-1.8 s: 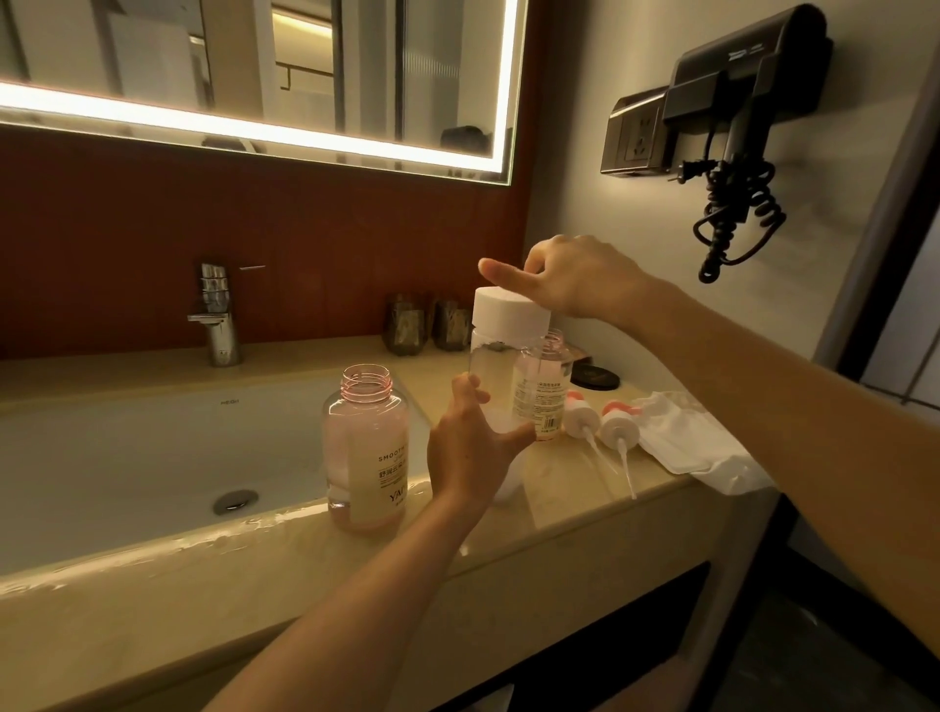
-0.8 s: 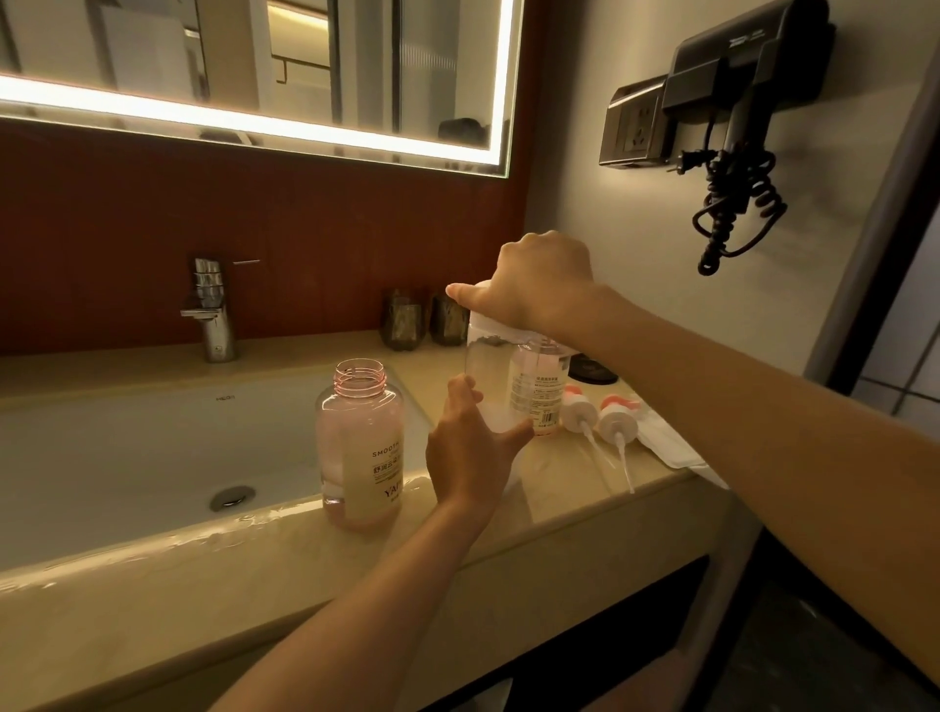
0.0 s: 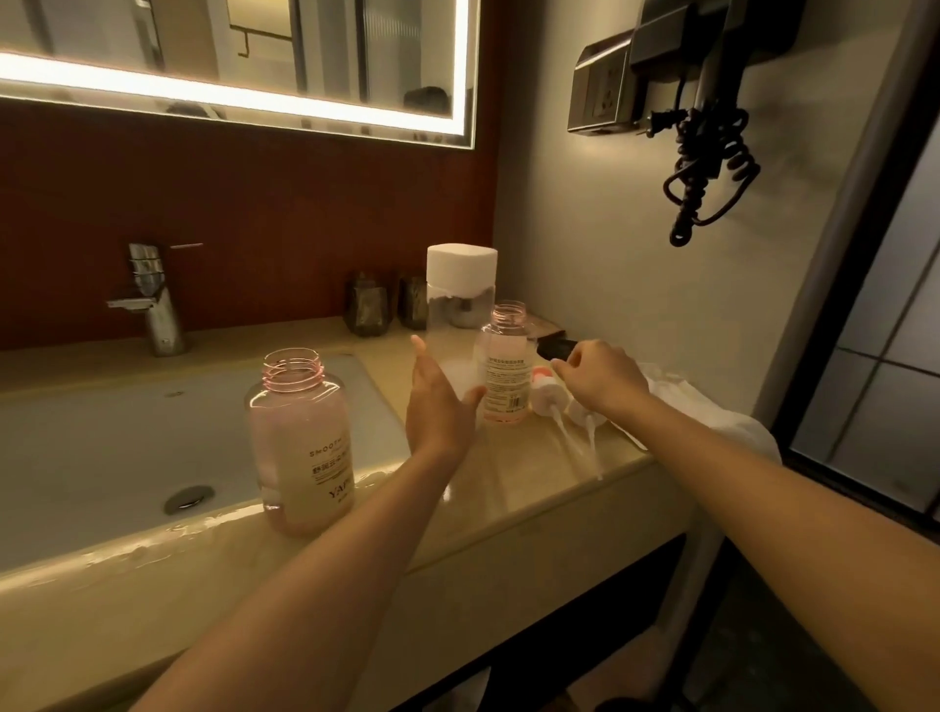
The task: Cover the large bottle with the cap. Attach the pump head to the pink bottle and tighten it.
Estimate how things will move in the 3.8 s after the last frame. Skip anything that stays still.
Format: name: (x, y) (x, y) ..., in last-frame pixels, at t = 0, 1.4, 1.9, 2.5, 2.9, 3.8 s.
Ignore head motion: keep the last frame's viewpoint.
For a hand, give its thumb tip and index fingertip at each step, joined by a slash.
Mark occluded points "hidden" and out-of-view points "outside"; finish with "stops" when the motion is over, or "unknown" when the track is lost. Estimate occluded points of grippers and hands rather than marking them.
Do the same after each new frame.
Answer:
large clear bottle: (458, 341) (411, 334) stops
pink bottle: (301, 446) (301, 446) (304, 425) (324, 418) (326, 419) (332, 426)
pink and white pump head: (548, 395) (535, 390) (510, 339) (398, 194) (273, 302) (267, 345)
left hand: (488, 384)/(418, 329) (413, 431)/(409, 406) (341, 405)/(246, 360) (359, 433)/(264, 369) (362, 433)/(265, 369) (368, 437)/(271, 372)
right hand: (550, 357)/(565, 368) (518, 395)/(548, 374) (493, 331)/(521, 336) (392, 188)/(451, 185) (275, 319)/(329, 281) (247, 338)/(280, 325)

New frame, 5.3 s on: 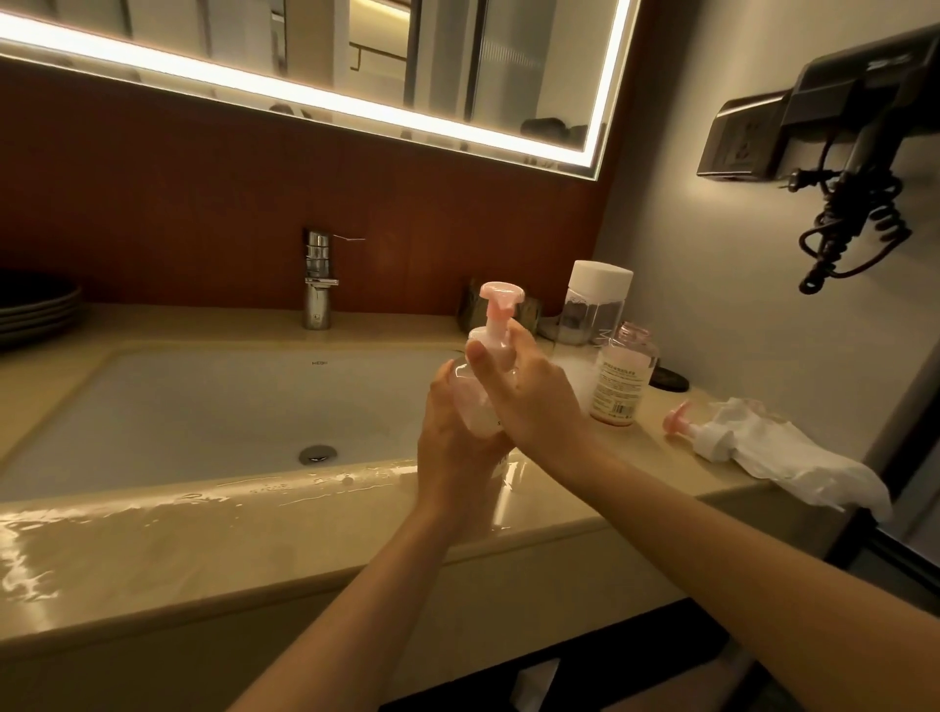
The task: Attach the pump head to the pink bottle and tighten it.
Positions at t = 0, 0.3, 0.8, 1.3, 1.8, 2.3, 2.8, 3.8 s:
pink bottle: (479, 411) (478, 410) (477, 410) (482, 412) (485, 414) (492, 416) (495, 417) (575, 391)
pink and white pump head: (492, 336) (490, 337) (491, 330) (489, 337) (490, 338) (496, 341) (499, 337) (578, 334)
pink and white pump head: (708, 437) (708, 437) (708, 437) (708, 437) (708, 437) (708, 437) (708, 437) (726, 428)
left hand: (533, 417)/(460, 358) (531, 420)/(460, 358) (530, 417)/(456, 357) (528, 419)/(457, 359) (526, 421)/(458, 359) (526, 425)/(467, 362) (530, 427)/(470, 364) (603, 412)/(559, 348)
right hand: (463, 343)/(494, 316) (445, 333)/(493, 308) (459, 321)/(482, 317) (478, 318)/(518, 292) (481, 327)/(507, 293) (451, 313)/(455, 336) (475, 302)/(483, 320) (695, 404)/(715, 393)

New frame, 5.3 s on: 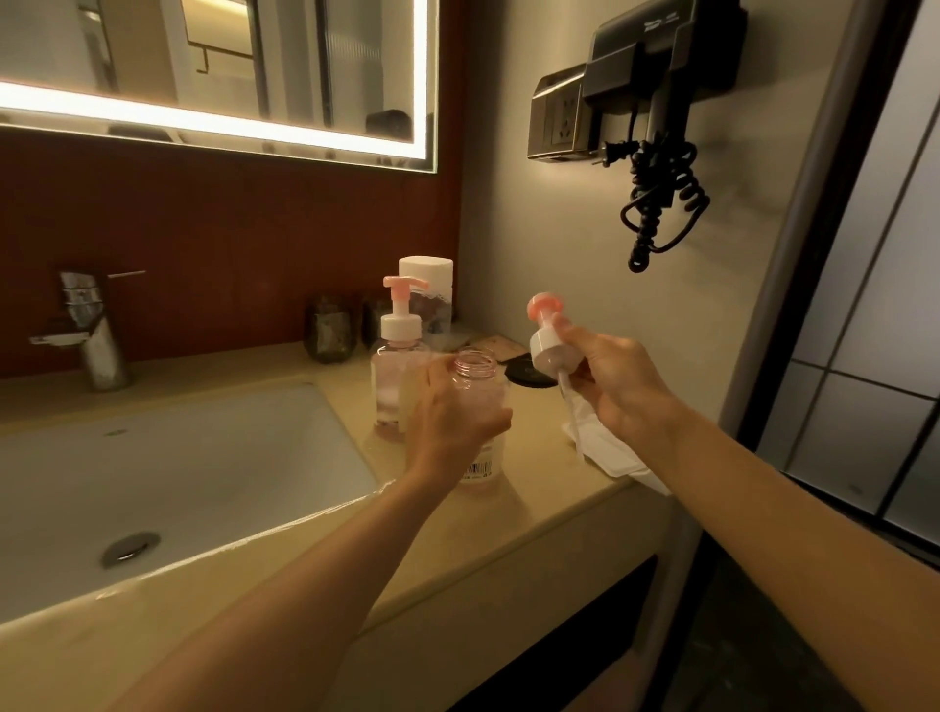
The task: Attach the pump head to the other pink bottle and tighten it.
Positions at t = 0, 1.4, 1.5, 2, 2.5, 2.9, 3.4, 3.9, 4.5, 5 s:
pink bottle: (477, 415) (383, 458) (383, 459) (380, 465) (378, 463) (382, 461) (384, 461) (383, 461) (374, 462) (383, 463)
pink and white pump head: (554, 346) (294, 402) (296, 402) (317, 401) (323, 392) (334, 383) (346, 385) (359, 381) (352, 388) (379, 385)
left hand: (509, 409)/(458, 355) (439, 469)/(367, 397) (437, 470)/(365, 398) (439, 469)/(369, 401) (437, 469)/(367, 401) (437, 472)/(372, 402) (437, 470)/(372, 402) (434, 472)/(372, 403) (436, 469)/(366, 402) (435, 469)/(374, 395)
right hand: (551, 316)/(552, 339) (369, 369)/(391, 336) (374, 373)/(394, 347) (367, 368)/(386, 354) (343, 370)/(386, 336) (326, 366)/(374, 346) (332, 377)/(382, 330) (327, 369)/(395, 329) (307, 368)/(389, 347) (457, 374)/(495, 347)

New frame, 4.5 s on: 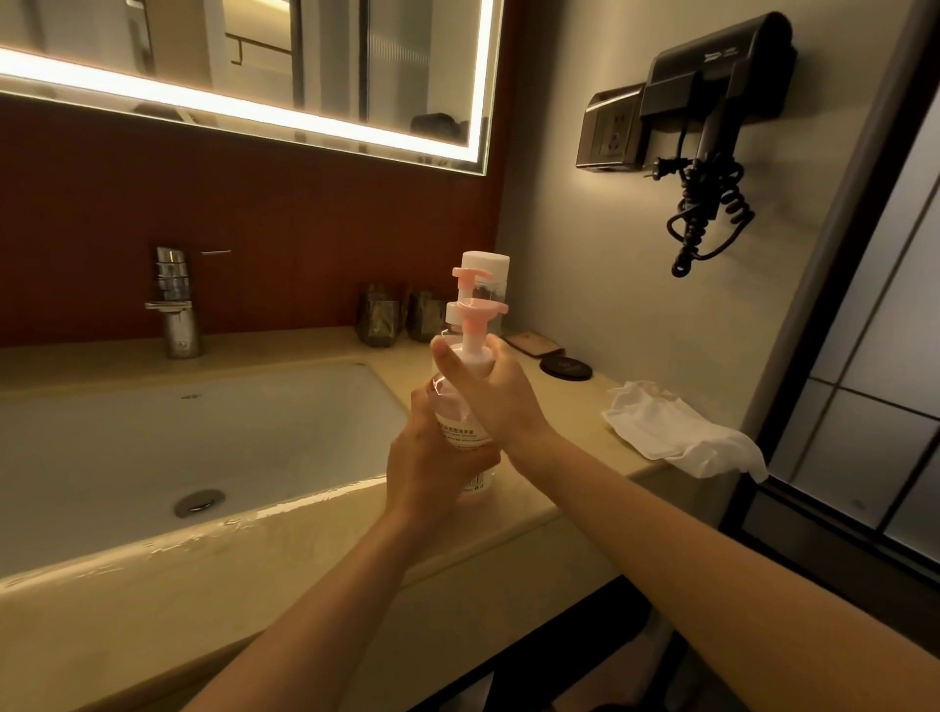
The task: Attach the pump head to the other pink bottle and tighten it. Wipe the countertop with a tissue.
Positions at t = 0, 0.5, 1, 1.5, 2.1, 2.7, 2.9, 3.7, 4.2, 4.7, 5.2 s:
pink bottle: (463, 423) (468, 425) (476, 396) (522, 380) (545, 369) stops
pink and white pump head: (472, 352) (473, 357) (482, 334) (530, 323) (551, 319) stops
white tissue: (683, 430) (683, 430) (687, 424) (684, 423) (637, 402) (523, 443) (505, 471) (491, 498) (480, 438) (446, 391) (441, 388)
left hand: (505, 437)/(444, 375) (503, 437)/(449, 371) (525, 414)/(452, 335) (572, 386)/(501, 327) (580, 374)/(548, 334) (473, 393)/(477, 400) (436, 396)/(437, 403) (469, 471)/(472, 471) (457, 428)/(451, 423) (428, 386)/(425, 385) (428, 378)/(424, 378)
right hand: (423, 337)/(467, 329) (528, 355)/(555, 335) (633, 414)/(640, 422) (647, 384)/(647, 398) (611, 347)/(606, 361) (514, 407)/(510, 410) (522, 431)/(519, 443) (503, 481)/(512, 479) (489, 434)/(497, 435) (455, 391)/(457, 389) (454, 392)/(451, 387)

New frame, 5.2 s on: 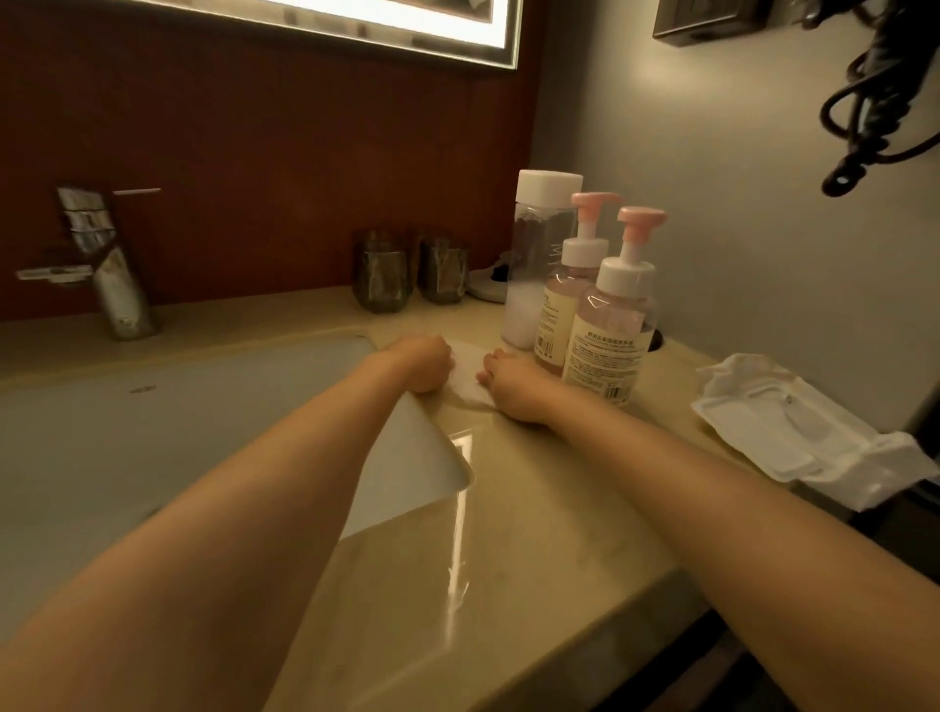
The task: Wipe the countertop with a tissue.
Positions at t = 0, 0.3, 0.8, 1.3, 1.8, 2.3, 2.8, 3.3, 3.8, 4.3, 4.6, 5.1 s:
white tissue: (466, 374) (506, 441) (472, 552) outside hidden hidden outside outside outside outside hidden outside
left hand: (448, 356)/(443, 354) (481, 414)/(475, 413) (437, 541)/(434, 544) outside unknown
right hand: (483, 375)/(479, 366) (529, 441)/(527, 427) (487, 560)/(504, 513) outside/(30, 669) unknown

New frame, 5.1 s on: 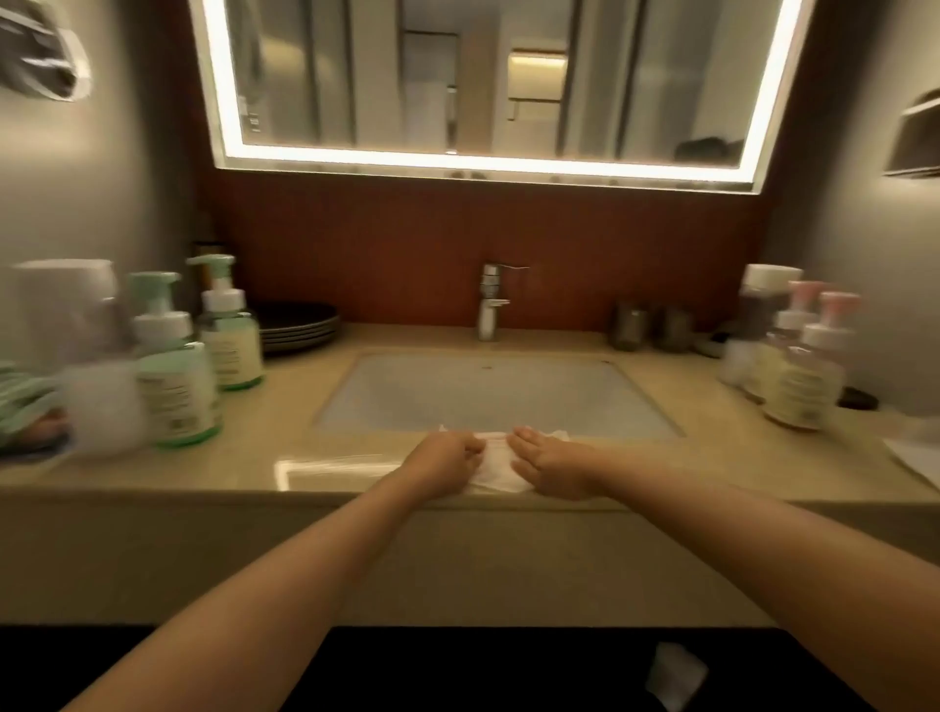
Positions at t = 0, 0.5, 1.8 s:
white tissue: (498, 461) (821, 492) outside
left hand: (479, 450)/(484, 446) (795, 467)/(790, 469) outside
right hand: (512, 456)/(511, 429) (839, 482)/(828, 460) outside

